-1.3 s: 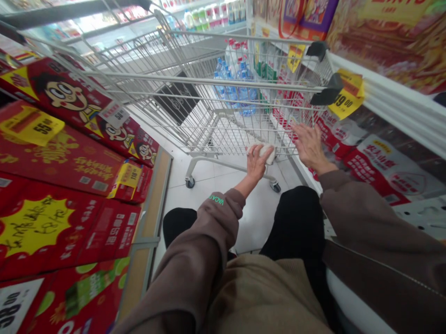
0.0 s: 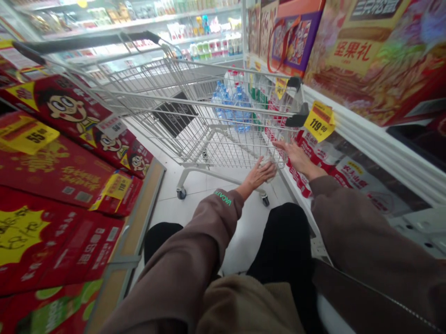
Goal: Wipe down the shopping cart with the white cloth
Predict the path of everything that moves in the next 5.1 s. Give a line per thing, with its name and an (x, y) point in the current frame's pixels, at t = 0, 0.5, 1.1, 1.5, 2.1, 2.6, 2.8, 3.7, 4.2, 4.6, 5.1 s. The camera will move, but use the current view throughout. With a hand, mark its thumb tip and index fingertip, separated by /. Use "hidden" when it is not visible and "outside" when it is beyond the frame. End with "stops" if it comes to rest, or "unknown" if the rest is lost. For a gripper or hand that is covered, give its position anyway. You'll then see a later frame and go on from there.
white cloth: (268, 168) (267, 168) (261, 171) (252, 175) (254, 166) (240, 164) (255, 160) (216, 162) (231, 159) (232, 159) (218, 160)
left hand: (267, 174)/(275, 172) (269, 174)/(278, 173) (263, 175)/(273, 169) (255, 179)/(264, 175) (253, 173)/(265, 171) (240, 170)/(251, 167) (252, 165)/(264, 163) (218, 167)/(225, 166) (231, 166)/(239, 165) (229, 164)/(241, 162) (218, 165)/(228, 163)
right hand: (285, 143)/(269, 143) (282, 158)/(273, 150) (283, 167)/(280, 154) (283, 165)/(280, 155) (284, 164)/(281, 155) (284, 161)/(279, 154) (284, 160)/(278, 154) (284, 160)/(278, 154) (285, 159)/(279, 154) (283, 160)/(278, 155) (281, 161)/(278, 154)

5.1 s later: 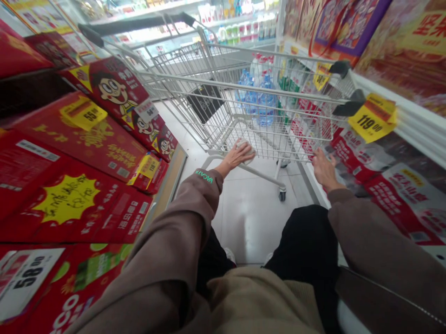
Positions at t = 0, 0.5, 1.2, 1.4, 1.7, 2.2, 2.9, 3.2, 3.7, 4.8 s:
metal shopping cart: (240, 102) (239, 103) (237, 102) (235, 100) (234, 101) (233, 100) (234, 102) (231, 102) (224, 103) (232, 108)
white cloth: (244, 151) (219, 151) (217, 139) (221, 149) (221, 148) (266, 157) (239, 149) (230, 158) (212, 154) (196, 144)
left hand: (244, 156)/(254, 156) (223, 155)/(229, 154) (217, 146)/(221, 135) (222, 153)/(227, 142) (223, 152)/(228, 142) (269, 162)/(277, 158) (240, 154)/(247, 147) (231, 159)/(238, 154) (211, 157)/(217, 150) (194, 147)/(201, 136)
right hand: (315, 159)/(310, 152) (315, 160)/(309, 153) (315, 157)/(312, 152) (297, 161)/(306, 149) (268, 160)/(266, 151) (299, 169)/(300, 152) (268, 160)/(261, 145) (263, 159)/(258, 146) (242, 156)/(233, 143) (240, 164)/(231, 155)

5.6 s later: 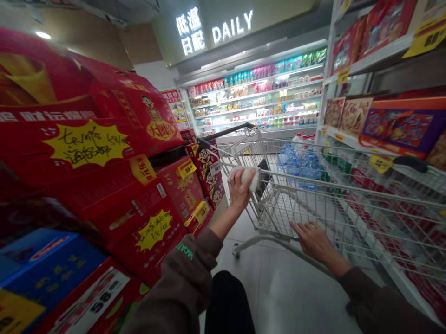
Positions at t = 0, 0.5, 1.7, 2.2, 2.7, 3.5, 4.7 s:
metal shopping cart: (296, 186) (299, 191) (302, 193) (297, 193) (295, 192) (299, 191) (302, 192)
white cloth: (249, 179) (251, 179) (215, 167) (205, 153) (235, 164) (197, 144) (202, 164)
left hand: (247, 184)/(254, 172) (246, 182)/(256, 171) (219, 179)/(222, 160) (210, 166)/(213, 144) (235, 172)/(249, 163) (198, 152)/(211, 138) (201, 173)/(210, 151)
right hand: (304, 234)/(291, 223) (294, 187)/(297, 181) (321, 191)/(327, 190) (319, 190)/(325, 189) (319, 190)/(324, 189) (235, 173)/(235, 159) (243, 177)/(241, 179)

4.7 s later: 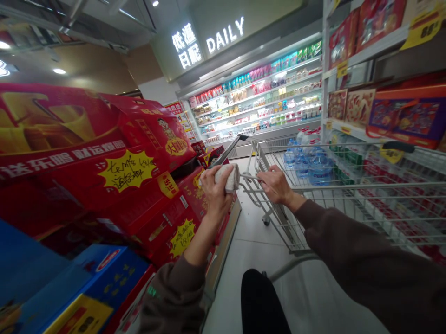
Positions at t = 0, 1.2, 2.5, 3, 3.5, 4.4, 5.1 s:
metal shopping cart: (317, 193) (325, 211) (320, 204) (319, 205) (317, 206) (308, 195) (286, 198)
white cloth: (226, 177) (249, 177) (247, 180) (246, 159) (248, 167) (240, 154) (241, 153)
left hand: (225, 185)/(232, 166) (241, 185)/(251, 179) (241, 187)/(254, 186) (237, 161)/(249, 155) (240, 174)/(254, 164) (239, 162)/(242, 154) (235, 161)/(239, 156)
right hand: (262, 185)/(260, 185) (275, 237)/(258, 206) (281, 187)/(251, 199) unknown

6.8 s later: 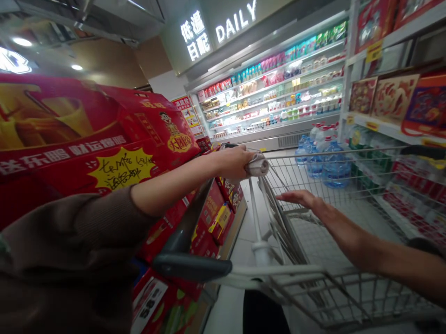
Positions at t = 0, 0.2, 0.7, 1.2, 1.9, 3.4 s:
metal shopping cart: (321, 227) (328, 228) (346, 236) (336, 234) (388, 237) (345, 214)
white cloth: (256, 164) (257, 193) (259, 202) (208, 155) (266, 175) (346, 154)
left hand: (242, 180)/(257, 177) (245, 203)/(264, 205) (252, 216)/(272, 214) (206, 164)/(217, 151) (259, 187)/(272, 157) (346, 167)/(353, 147)
right hand: (312, 204)/(281, 199) (313, 198)/(284, 199) (302, 283)/(287, 234) (308, 263)/(324, 262) outside unknown

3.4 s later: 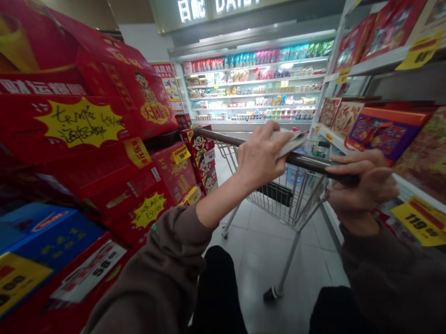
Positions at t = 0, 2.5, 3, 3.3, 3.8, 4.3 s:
metal shopping cart: (279, 181) (291, 178) (298, 184) (297, 186) (297, 188) (293, 184)
white cloth: (289, 142) (239, 128) (313, 173) (295, 176) (250, 161) (264, 162)
left hand: (287, 151)/(295, 138) (244, 133)/(239, 117) (317, 182)/(320, 182) (297, 186)/(303, 182) (252, 168)/(250, 154) (261, 169)/(268, 163)
right hand: (385, 173)/(327, 176) (397, 165)/(401, 174) (401, 162)/(400, 170) (408, 162)/(413, 171) (414, 155)/(421, 167) (399, 161)/(410, 173)

